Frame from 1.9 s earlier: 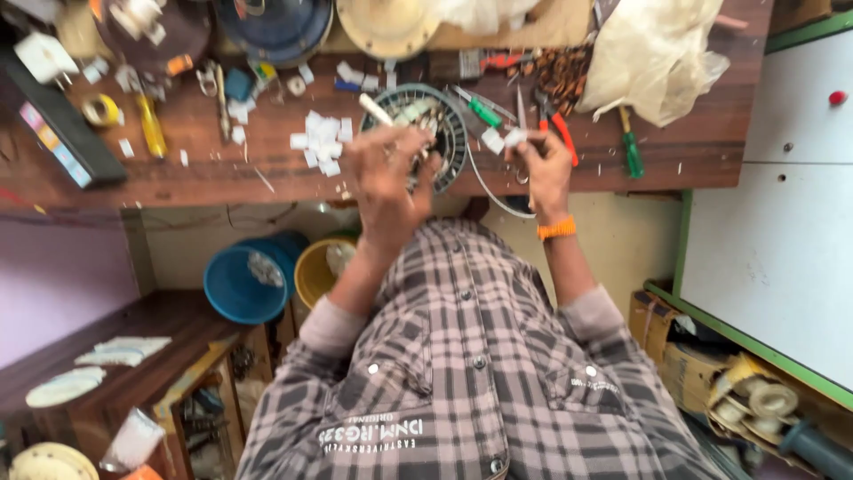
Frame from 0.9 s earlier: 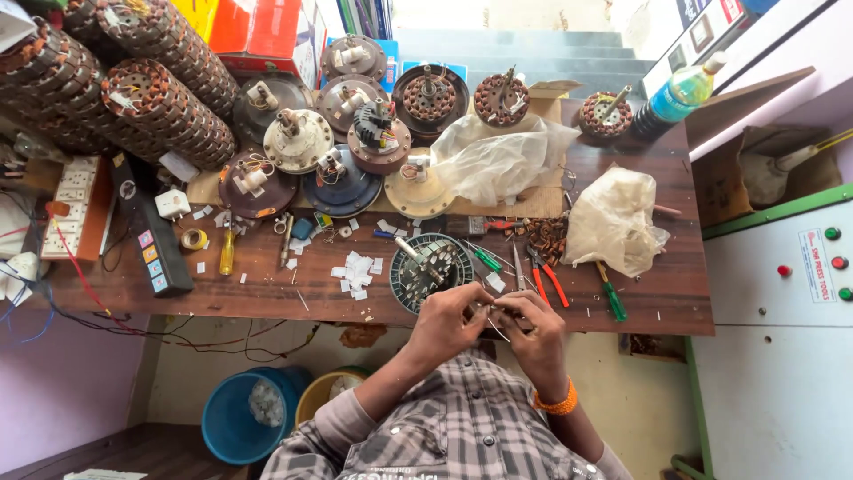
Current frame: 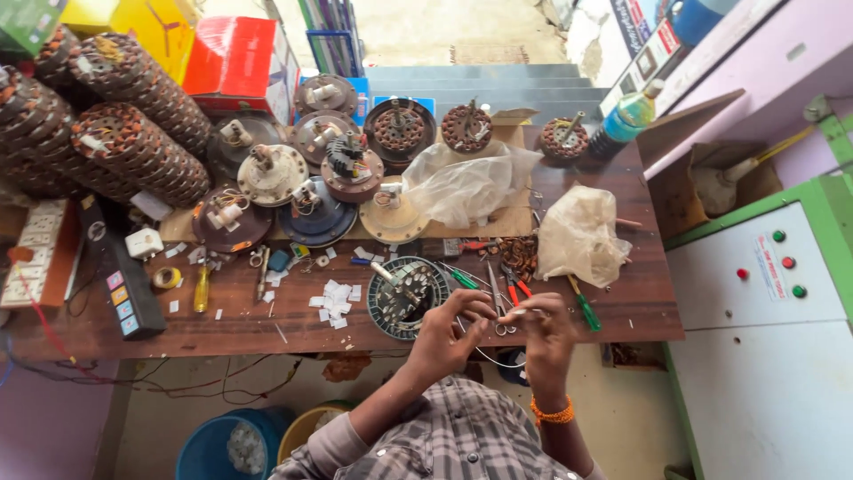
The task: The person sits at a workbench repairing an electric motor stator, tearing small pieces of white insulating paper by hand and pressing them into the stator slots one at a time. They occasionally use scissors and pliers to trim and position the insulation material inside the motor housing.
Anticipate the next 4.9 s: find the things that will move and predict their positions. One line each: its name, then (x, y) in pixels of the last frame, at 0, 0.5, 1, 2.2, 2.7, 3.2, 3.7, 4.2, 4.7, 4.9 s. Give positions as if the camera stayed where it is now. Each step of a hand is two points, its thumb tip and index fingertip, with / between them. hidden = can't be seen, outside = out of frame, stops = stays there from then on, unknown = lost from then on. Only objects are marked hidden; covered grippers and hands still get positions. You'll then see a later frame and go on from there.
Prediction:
small white insulating paper piece: (512, 315) (489, 337) (500, 373) (485, 363) (487, 366) (472, 362) (477, 358) (475, 362) (478, 370) (474, 374)
left hand: (482, 328)/(485, 303) (490, 349)/(493, 333) (469, 334)/(475, 329) (473, 369)/(475, 357) (482, 372)/(480, 360) (465, 362)/(462, 354) (478, 366)/(476, 352) (470, 363)/(473, 356) (475, 370)/(475, 363) (462, 377)/(471, 367)
right hand: (528, 310)/(527, 308) (497, 338)/(500, 333) (504, 365)/(502, 365) (486, 363)/(489, 361) (487, 361)/(496, 366) (477, 364)/(478, 353) (486, 351)/(491, 347) (481, 358)/(483, 356) (485, 365)/(483, 360) (477, 369)/(476, 365)

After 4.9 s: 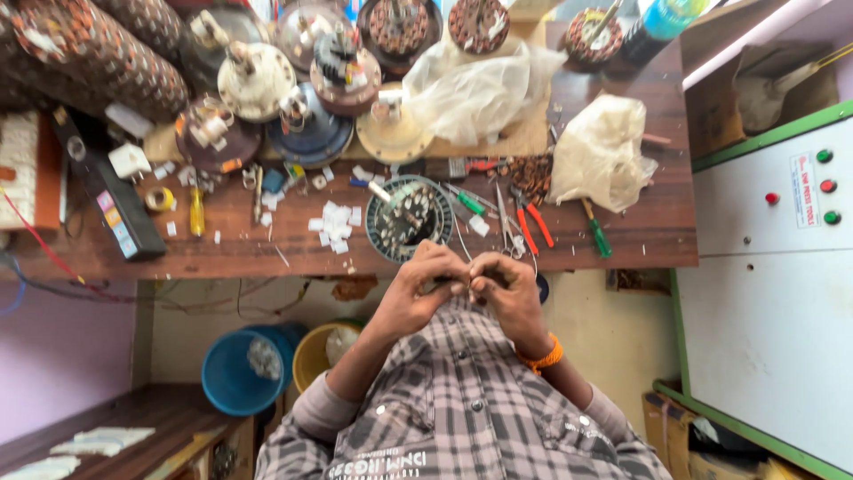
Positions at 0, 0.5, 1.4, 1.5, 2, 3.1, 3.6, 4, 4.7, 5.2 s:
small white insulating paper piece: (471, 287) (454, 286) (431, 251) (438, 250) (450, 246) hidden hidden (512, 356) (533, 383) (558, 403)
left hand: (458, 290)/(468, 280) (451, 285)/(446, 271) (429, 250)/(434, 237) (434, 250)/(434, 242) (440, 258)/(450, 245) (450, 437)/(431, 444) (433, 390)/(441, 389) (487, 372)/(471, 372) (469, 398)/(463, 364) (436, 350)/(423, 331)
right hand: (474, 281)/(473, 278) (458, 284)/(469, 281) (448, 238)/(447, 215) (447, 231)/(448, 222) (457, 252)/(492, 202) (484, 254)/(471, 254) (497, 247)/(488, 241) (533, 293)/(520, 265) (540, 372)/(541, 362) outside

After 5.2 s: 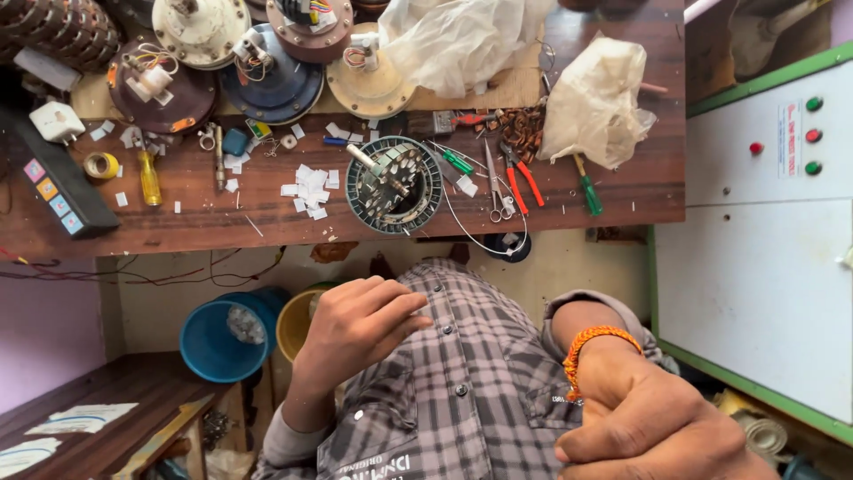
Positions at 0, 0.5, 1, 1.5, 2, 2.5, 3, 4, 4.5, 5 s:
small white insulating paper piece: (574, 390) (620, 426) hidden hidden hidden (460, 265) (452, 273) hidden hidden hidden
left hand: (430, 323)/(415, 303) (422, 394)/(439, 329) (474, 345)/(476, 327) (465, 347)/(461, 328) (467, 390)/(465, 338) (453, 283)/(451, 261) (439, 273)/(443, 266) (449, 272)/(456, 269) (460, 281)/(489, 267) (468, 292)/(488, 281)
right hand: (612, 460)/(646, 465) (594, 362)/(559, 368) (601, 447)/(583, 425) (634, 432)/(630, 426) (683, 429)/(667, 424) (468, 259)/(469, 255) (455, 280)/(456, 265) (486, 198)/(492, 190) (497, 204)/(505, 191) (501, 216)/(504, 205)

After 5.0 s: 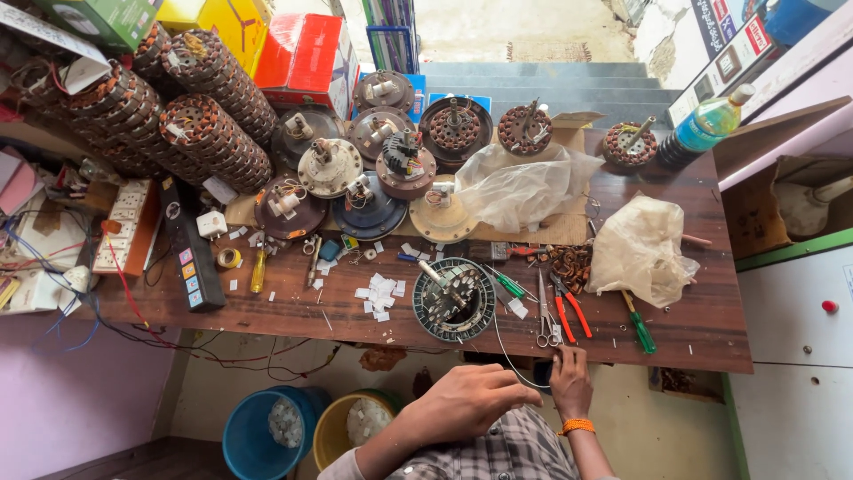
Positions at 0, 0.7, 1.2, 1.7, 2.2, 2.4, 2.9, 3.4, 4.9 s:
steel scissors: (544, 311) (544, 311) (544, 311) (544, 311) (544, 311) (542, 309) (545, 328) (572, 323) (462, 366)
small white insulating paper piece: hidden hidden hidden hidden hidden hidden (463, 336) (433, 316) (443, 322)
left hand: (517, 407)/(537, 400) (508, 411)/(529, 401) (509, 404)/(531, 391) (480, 414)/(512, 401) (443, 350)/(462, 338) (450, 342)/(469, 328) (454, 333)/(472, 319) (424, 312)/(430, 309) (437, 321)/(434, 314)
right hand: (554, 344)/(556, 334) (567, 328)/(578, 318) (570, 314)/(583, 294) (582, 324)/(584, 318) (536, 338)/(540, 321) (537, 338)/(543, 320) (546, 358)/(565, 312) (551, 336)/(556, 316) (481, 445)/(458, 412)

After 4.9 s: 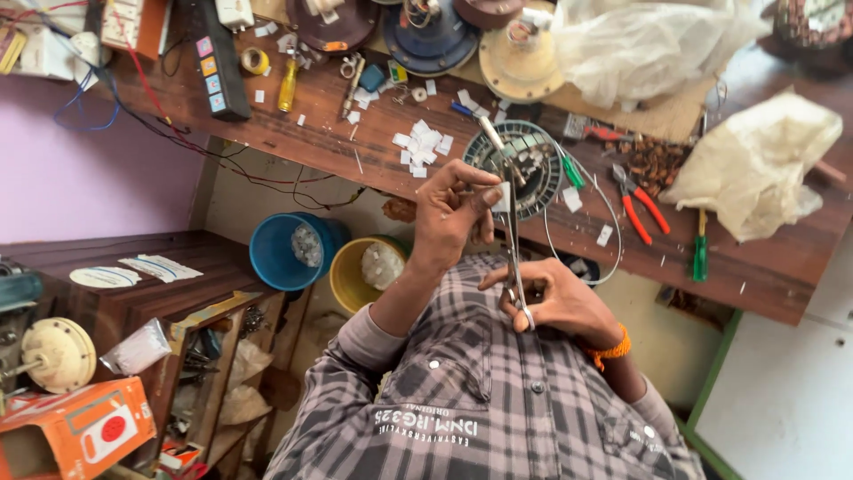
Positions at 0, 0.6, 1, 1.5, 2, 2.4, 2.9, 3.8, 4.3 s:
steel scissors: (514, 253) (516, 254) (518, 258) (517, 257) (518, 257) (519, 254) (521, 254) (591, 222) (595, 213)
small white insulating paper piece: (501, 197) (502, 190) (504, 196) (503, 199) (504, 202) (505, 201) (508, 204) (520, 210) (542, 239)
left hand: (494, 194)/(492, 185) (497, 184)/(497, 175) (496, 192)/(494, 182) (496, 194)/(494, 188) (497, 196)/(494, 191) (495, 194)/(494, 189) (498, 195)/(499, 192) (512, 212)/(510, 202) (533, 240)/(529, 237)
right hand: (506, 331)/(486, 290) (507, 327)/(490, 293) (513, 334)/(490, 300) (510, 332)/(496, 309) (516, 331)/(504, 315) (512, 327)/(508, 314) (518, 328)/(513, 320) (571, 240)/(588, 238) (550, 238)/(554, 227)

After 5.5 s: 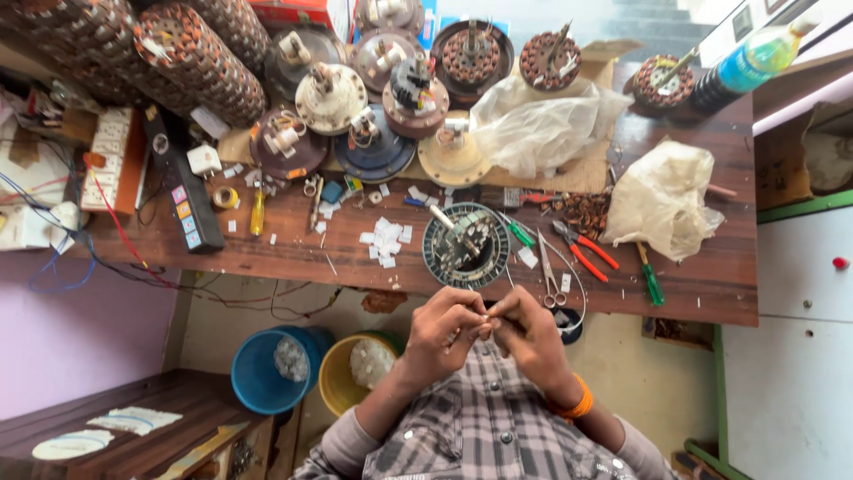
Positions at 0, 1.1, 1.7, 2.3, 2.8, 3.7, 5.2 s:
small white insulating paper piece: (486, 319) (470, 260) hidden hidden hidden hidden hidden
narrow white insulating paper piece: (565, 283) (565, 283) (565, 283) hidden hidden hidden (508, 300)
left hand: (487, 324)/(477, 320) (456, 263)/(446, 230) (462, 259)/(459, 222) (473, 247)/(460, 218) (466, 246)/(453, 233) outside (504, 295)/(505, 290)
right hand: (493, 319)/(495, 315) (475, 265)/(479, 264) (471, 250)/(473, 245) (549, 286)/(546, 278) (513, 251)/(519, 234) (515, 247)/(514, 240) (514, 298)/(509, 294)

